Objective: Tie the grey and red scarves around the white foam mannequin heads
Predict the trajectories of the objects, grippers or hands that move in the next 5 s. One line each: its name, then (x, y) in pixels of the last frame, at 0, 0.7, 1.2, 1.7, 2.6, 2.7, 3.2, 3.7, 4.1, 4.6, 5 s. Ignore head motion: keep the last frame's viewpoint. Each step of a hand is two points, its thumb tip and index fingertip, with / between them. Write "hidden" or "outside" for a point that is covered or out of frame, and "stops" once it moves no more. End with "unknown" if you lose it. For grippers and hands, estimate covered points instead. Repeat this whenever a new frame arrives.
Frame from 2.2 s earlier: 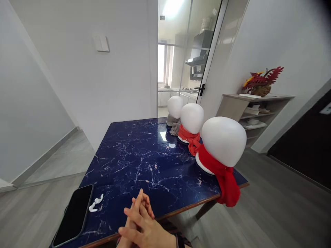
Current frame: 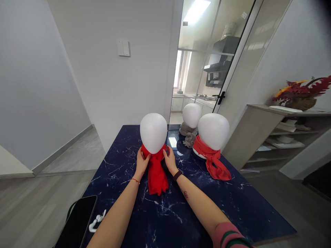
white foam mannequin head: (154, 135) (154, 135) (154, 135) (154, 135) (154, 135) (154, 135) (154, 135) (154, 135) (154, 135) (160, 142) (159, 144)
bright red scarf: (156, 168) (156, 170) (156, 165) (155, 162) (157, 160) (157, 160) (153, 157) (151, 157) (152, 156) (154, 164) (150, 162)
left hand: (149, 154)/(144, 147) (149, 164)/(152, 158) (143, 161)/(144, 162) (139, 163)/(140, 157) (138, 164)/(141, 161) (138, 164)/(140, 161) (136, 164)/(138, 157) (145, 159)/(143, 155) (148, 157)/(147, 153) (160, 170)/(148, 161) (160, 171)/(146, 159)
right hand: (165, 151)/(167, 146) (161, 164)/(156, 158) (168, 157)/(167, 158) (170, 157)/(169, 154) (178, 154)/(177, 151) (184, 155)/(184, 151) (172, 154)/(176, 150) (172, 156)/(171, 156) (168, 152)/(167, 153) (173, 162)/(171, 162) (170, 132)/(169, 133)

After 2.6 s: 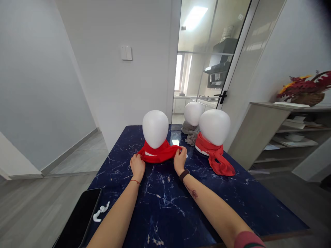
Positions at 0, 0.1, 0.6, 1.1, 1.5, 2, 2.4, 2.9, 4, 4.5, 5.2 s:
white foam mannequin head: (155, 131) (155, 131) (155, 131) (155, 131) (156, 131) (161, 136) (160, 138) (163, 140) (160, 138) stops
bright red scarf: (158, 154) (159, 155) (155, 152) (153, 153) (154, 153) (156, 159) (153, 158) (143, 126) (144, 131) (187, 173) (147, 130)
left hand: (140, 160)/(143, 157) (140, 159)/(142, 157) (139, 160)/(140, 154) (147, 155)/(146, 151) (151, 154)/(149, 150) (162, 165)/(150, 156) (162, 166)/(148, 155) (160, 166)/(152, 155) (161, 166)/(149, 155) stops
right hand: (180, 150)/(179, 147) (186, 150)/(186, 147) (174, 150)/(178, 146) (174, 152)/(173, 152) (170, 149)/(169, 150) (175, 157)/(173, 157) (171, 128)/(170, 129) (159, 96)/(155, 98) (153, 98)/(151, 96) (192, 159)/(189, 149) (161, 102)/(158, 101)

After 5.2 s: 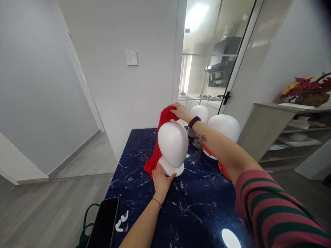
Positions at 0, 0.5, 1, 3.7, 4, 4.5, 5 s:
white foam mannequin head: (173, 147) (173, 146) (173, 148) (133, 122) (133, 121) (134, 122) (136, 122)
bright red scarf: (158, 138) (177, 198) (174, 197) (166, 130) (158, 132) stops
left hand: (174, 174)/(160, 161) (167, 173)/(159, 166) (171, 191)/(170, 188) (140, 134)/(131, 130) (140, 132)/(130, 130) (141, 132)/(131, 131) (145, 140)/(135, 138)
right hand: (172, 111)/(168, 108) (193, 170)/(188, 166) (185, 186)/(180, 179) (164, 130)/(169, 127) (165, 141)/(169, 134) (189, 172)/(187, 164) (216, 156)/(217, 154)

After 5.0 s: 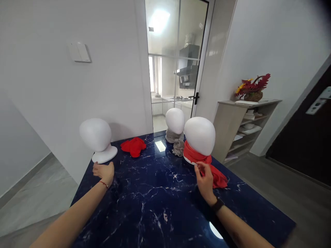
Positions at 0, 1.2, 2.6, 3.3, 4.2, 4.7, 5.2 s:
white foam mannequin head: (199, 138) (199, 139) (145, 169) stops
coral red scarf: (205, 164) (203, 167) (160, 219) (161, 223) (160, 219) (156, 220) (152, 225)
right hand: (198, 167)/(199, 164) (208, 153)/(204, 153) (161, 189)/(161, 181) (159, 215)/(152, 212) (159, 215)/(154, 215) (160, 215)/(159, 214) (168, 210)/(167, 210)

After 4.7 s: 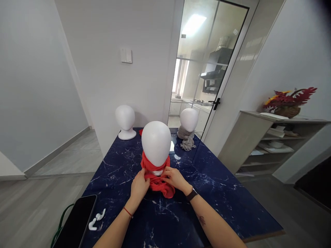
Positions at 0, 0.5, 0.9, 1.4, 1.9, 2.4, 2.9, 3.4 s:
coral red scarf: (158, 181) (155, 181) (160, 183) (161, 178) (153, 169) (133, 142) (170, 186) (177, 178)
left hand: (146, 178)/(149, 175) (150, 181)/(152, 179) (155, 187)/(159, 185) (154, 173)/(151, 178) (150, 174)/(145, 166) stops
right hand: (161, 179)/(161, 179) (167, 178)/(167, 178) (173, 172)/(170, 174) (182, 159)/(182, 165) (173, 128)/(172, 128) (147, 107)/(145, 107) (192, 174)/(191, 171) (202, 163)/(200, 162)

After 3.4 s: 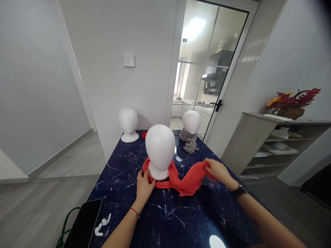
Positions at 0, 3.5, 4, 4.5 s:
white foam mannequin head: (160, 149) hidden (121, 136) (121, 136)
coral red scarf: (182, 181) (154, 150) stops
right hand: (207, 166)/(205, 165) (180, 169)/(177, 168) (191, 141)/(193, 139) unknown

